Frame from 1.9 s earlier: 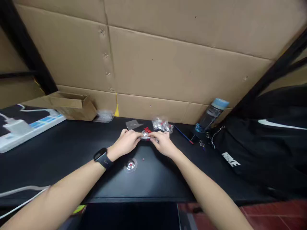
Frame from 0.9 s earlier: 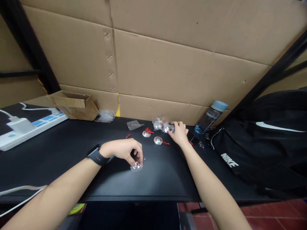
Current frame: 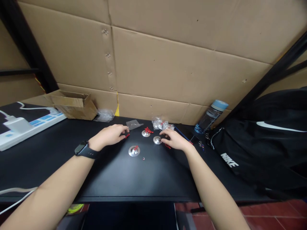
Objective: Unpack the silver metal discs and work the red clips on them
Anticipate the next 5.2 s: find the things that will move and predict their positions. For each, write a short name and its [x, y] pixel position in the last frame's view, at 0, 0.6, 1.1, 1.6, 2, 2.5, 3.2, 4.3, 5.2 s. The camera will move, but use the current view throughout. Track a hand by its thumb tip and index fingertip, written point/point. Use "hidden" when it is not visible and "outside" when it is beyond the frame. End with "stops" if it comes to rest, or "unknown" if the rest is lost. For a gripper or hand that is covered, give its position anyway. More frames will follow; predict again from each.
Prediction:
silver metal disc with red clip: [134, 151] [134, 151] [134, 151] [134, 151] [134, 151] [134, 151] [134, 151] [146, 136] [153, 135]
silver metal disc: [157, 140] [157, 138] [148, 136] [148, 136] [148, 136] [148, 136] [151, 150] [149, 136] [154, 134]
small red clip: [128, 135] [137, 135] [147, 134] [147, 132] [147, 133] [148, 133] [154, 148] [151, 137] [155, 133]
left hand: [125, 136]/[128, 134] [135, 136]/[135, 137] [147, 133]/[147, 135] [146, 135]/[147, 136] [146, 135]/[148, 136] [146, 134]/[146, 133] [135, 149]/[134, 150] [148, 136]/[146, 138] [137, 136]/[137, 132]
right hand: [162, 140]/[158, 136] [159, 141]/[156, 134] [148, 142]/[151, 131] [147, 144]/[150, 131] [146, 143]/[151, 134] [151, 137]/[150, 140] [156, 149]/[150, 147] [150, 139]/[151, 138] [150, 139]/[150, 128]

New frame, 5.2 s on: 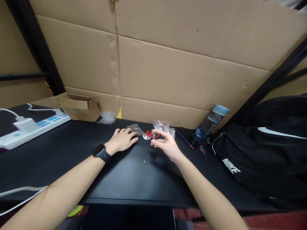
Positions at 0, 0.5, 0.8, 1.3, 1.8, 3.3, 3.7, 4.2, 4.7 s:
silver metal disc with red clip: [153, 137] [152, 138] [150, 141] [152, 147] stops
silver metal disc: [154, 137] [153, 138] [151, 141] [153, 148] [154, 148] [153, 147] stops
small red clip: [156, 136] [155, 137] [152, 140] [155, 146] [155, 147] [154, 145] [152, 146] stops
small clear plastic bag: [135, 129] [135, 134] [138, 141] [141, 139] [140, 140] [142, 139] stops
left hand: [138, 139]/[138, 134] [129, 141]/[133, 139] [136, 146]/[138, 149] [142, 153]/[148, 147] [145, 149]/[143, 148] [143, 153]/[148, 149] [144, 154]/[149, 152] [145, 155]/[151, 150] [144, 154]/[147, 153]
right hand: [151, 142]/[151, 131] [150, 144]/[149, 133] [149, 147]/[146, 137] [151, 153]/[148, 146] [152, 153]/[149, 148] [151, 151]/[149, 146] [150, 152]/[148, 147] stops

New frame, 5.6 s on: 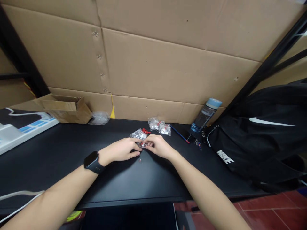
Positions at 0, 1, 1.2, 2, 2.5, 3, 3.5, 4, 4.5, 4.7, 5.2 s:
silver metal disc with red clip: [142, 145] [141, 145] [141, 144] [141, 142] [143, 141] [144, 143] [144, 141] [143, 141] [144, 139] stops
silver metal disc: [143, 145] [142, 145] [141, 144] [142, 142] [144, 141] [145, 143] [144, 141] [143, 141] [144, 139] stops
small clear plastic bag: [138, 137] [140, 138] [140, 137] [142, 138] [143, 140] [144, 142] [144, 141] [143, 141] [144, 139] stops
left hand: [139, 153]/[143, 154] [140, 154]/[144, 154] [139, 154]/[144, 153] [135, 150]/[145, 146] [141, 145]/[142, 143] [144, 148]/[144, 145] [140, 141]/[139, 142] [141, 140]/[135, 142] [142, 140]/[140, 141] [142, 140]/[137, 139] [140, 137]/[141, 134]
right hand: [146, 147]/[142, 145] [145, 144]/[146, 140] [144, 142]/[147, 137] [144, 141]/[147, 142] [147, 137]/[148, 141] [147, 140]/[149, 143] [148, 142]/[146, 143] [145, 146]/[145, 146] [148, 140]/[149, 141] [149, 139]/[149, 139] [149, 140]/[146, 136]

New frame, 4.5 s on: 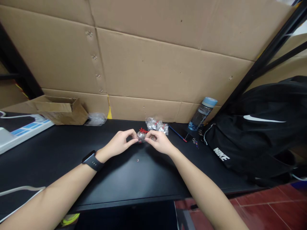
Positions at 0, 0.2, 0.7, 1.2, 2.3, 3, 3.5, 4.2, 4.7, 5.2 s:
silver metal disc with red clip: [141, 139] [141, 139] [141, 139] [139, 142] [138, 140] [136, 144] [133, 145] stops
silver metal disc: [141, 139] [141, 139] [141, 139] [139, 142] [139, 140] [136, 144] [133, 145] stops
small clear plastic bag: [141, 139] [141, 139] [141, 139] [139, 142] [138, 140] [136, 144] [133, 145] stops
left hand: [139, 140]/[137, 141] [139, 140]/[135, 139] [137, 137]/[138, 134] [134, 141]/[138, 139] [132, 140]/[137, 135] [137, 147]/[141, 138] unknown
right hand: [146, 140]/[146, 141] [146, 138]/[147, 139] [147, 140]/[144, 136] [144, 140]/[140, 135] [144, 145]/[140, 137] [143, 147]/[140, 143] [142, 148]/[138, 145] [143, 153]/[140, 151] [143, 156]/[139, 151] [143, 157]/[139, 151]

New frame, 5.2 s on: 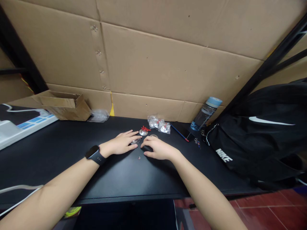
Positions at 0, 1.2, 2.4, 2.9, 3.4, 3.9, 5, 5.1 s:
silver metal disc with red clip: [135, 142] [142, 142] hidden [129, 139] stops
silver metal disc: [135, 142] [142, 142] hidden [129, 139] stops
small clear plastic bag: [136, 142] [144, 142] hidden [125, 137] stops
left hand: [138, 146]/[142, 137] [137, 145]/[140, 137] [140, 147]/[145, 144] [144, 148]/[148, 141] [136, 143]/[139, 139] [143, 140]/[141, 129] [141, 141]/[143, 144] [140, 141]/[142, 143]
right hand: [145, 155]/[141, 149] outside [164, 146]/[160, 138] [160, 137]/[157, 135] [153, 142]/[149, 137] [145, 131]/[144, 123] [167, 149]/[162, 143] [166, 147]/[162, 142]

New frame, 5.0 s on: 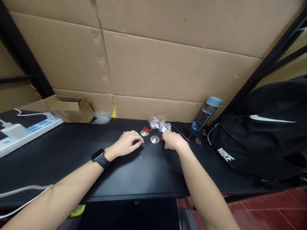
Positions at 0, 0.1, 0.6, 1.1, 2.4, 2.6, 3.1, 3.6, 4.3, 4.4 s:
silver metal disc: [155, 139] [155, 139] [153, 139] [145, 130] [138, 133] [138, 132] [140, 134] [140, 133] stops
small red clip: [162, 139] [161, 139] [139, 131] [141, 130] [138, 130] [138, 129] [140, 132] stops
left hand: [142, 142]/[144, 144] [142, 142]/[144, 144] [141, 133]/[140, 131] [141, 134]/[137, 134] [135, 131]/[137, 131] [137, 131]/[139, 132] [138, 132]/[138, 133] [138, 130]/[140, 129] [141, 135]/[141, 131] [141, 136]/[142, 133]
right hand: [168, 149]/[163, 143] [167, 147]/[163, 142] [149, 147]/[137, 136] [145, 138]/[145, 128] [136, 139]/[140, 131] [136, 139]/[140, 132] [138, 134]/[141, 134] [144, 133]/[142, 135] stops

